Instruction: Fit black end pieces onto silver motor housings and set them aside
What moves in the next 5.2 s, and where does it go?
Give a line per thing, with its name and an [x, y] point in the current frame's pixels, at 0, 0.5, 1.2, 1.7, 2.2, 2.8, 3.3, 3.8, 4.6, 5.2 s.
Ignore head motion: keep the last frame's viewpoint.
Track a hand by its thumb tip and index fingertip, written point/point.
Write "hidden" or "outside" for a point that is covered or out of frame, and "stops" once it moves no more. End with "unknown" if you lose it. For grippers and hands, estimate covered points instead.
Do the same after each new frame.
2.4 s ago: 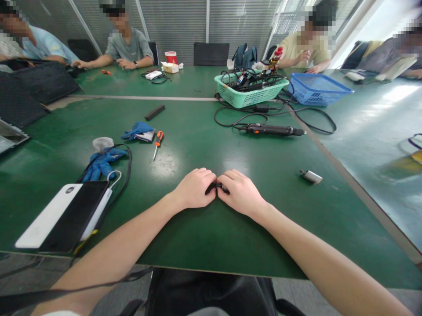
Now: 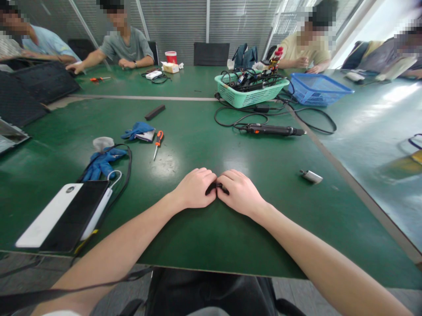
silver cylindrical motor housing: [224, 188] [224, 188] [277, 159] [280, 161] [264, 166] [228, 175] stops
silver cylindrical motor housing: [313, 176] [313, 176] [313, 176] [313, 176] [313, 176] [313, 176] [261, 187] [227, 195] [227, 200] [226, 194]
black end piece: [212, 187] [211, 187] [211, 187] [211, 187] [210, 187] [210, 180] [211, 179] [214, 180] [212, 178] [211, 176]
left hand: [214, 190]/[212, 188] [214, 190]/[213, 188] [212, 190]/[214, 186] [211, 189]/[214, 186] [211, 188]/[213, 186] [211, 184]/[214, 177] [212, 183]/[215, 176] [216, 184]/[221, 170] [213, 184]/[216, 175] [211, 181]/[215, 175]
right hand: [220, 187]/[218, 189] [221, 187]/[220, 188] [272, 160]/[272, 161] [272, 163]/[277, 158] [262, 169]/[255, 160] [251, 177]/[249, 158] [261, 190]/[253, 188] [225, 200]/[220, 192] [221, 203]/[218, 191] [223, 199]/[219, 192]

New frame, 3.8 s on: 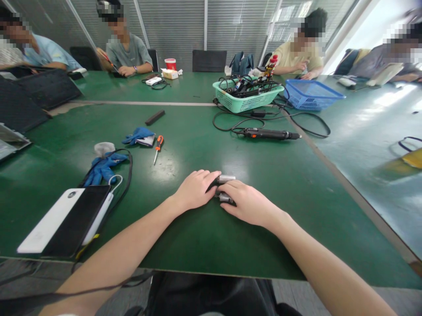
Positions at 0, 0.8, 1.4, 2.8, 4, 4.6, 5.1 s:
silver cylindrical motor housing: [226, 198] [227, 206] [225, 197] [226, 199] [229, 198] [228, 188] [227, 188]
left hand: [216, 187]/[220, 174] [212, 187]/[215, 179] [211, 185]/[214, 179] [213, 193]/[213, 193] [214, 183]/[212, 184] [213, 180]/[213, 178] [216, 191]/[212, 191]
right hand: [225, 204]/[219, 195] [220, 206]/[217, 195] [222, 202]/[218, 195] [224, 202]/[219, 197] [236, 179]/[231, 173] [234, 176]/[231, 169] [229, 193]/[226, 186]

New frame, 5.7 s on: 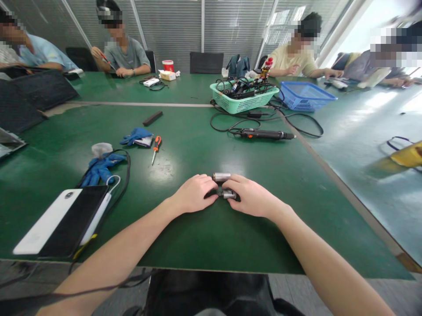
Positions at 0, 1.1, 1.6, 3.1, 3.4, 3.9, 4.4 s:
left hand: [217, 197]/[215, 193] [218, 199]/[217, 196] [218, 199]/[217, 197] [222, 204]/[221, 199] stops

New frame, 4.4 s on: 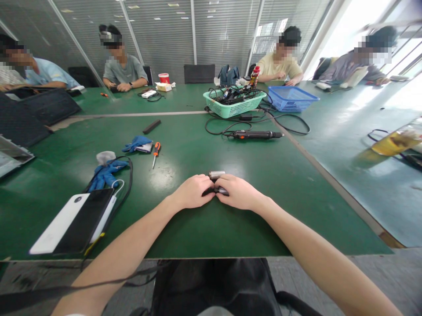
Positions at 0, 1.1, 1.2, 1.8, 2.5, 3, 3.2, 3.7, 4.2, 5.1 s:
silver cylindrical motor housing: [218, 175] [217, 174] [218, 174] [214, 151] stops
silver cylindrical motor housing: [223, 190] [223, 184] [223, 184] [219, 167] [219, 168] stops
black end piece: [209, 190] [211, 186] [213, 185] [211, 166] [211, 169] [209, 170] stops
left hand: [214, 194]/[214, 191] [216, 192]/[214, 186] [218, 191]/[216, 184] [216, 170]/[211, 170] [216, 173]/[212, 170] [213, 174]/[210, 172] stops
right hand: [220, 194]/[218, 190] [221, 175]/[217, 169] [220, 175]/[216, 171] [217, 151]/[213, 146] [219, 151]/[217, 142] [215, 170]/[214, 167] [216, 172]/[214, 168] [216, 172]/[213, 168] stops

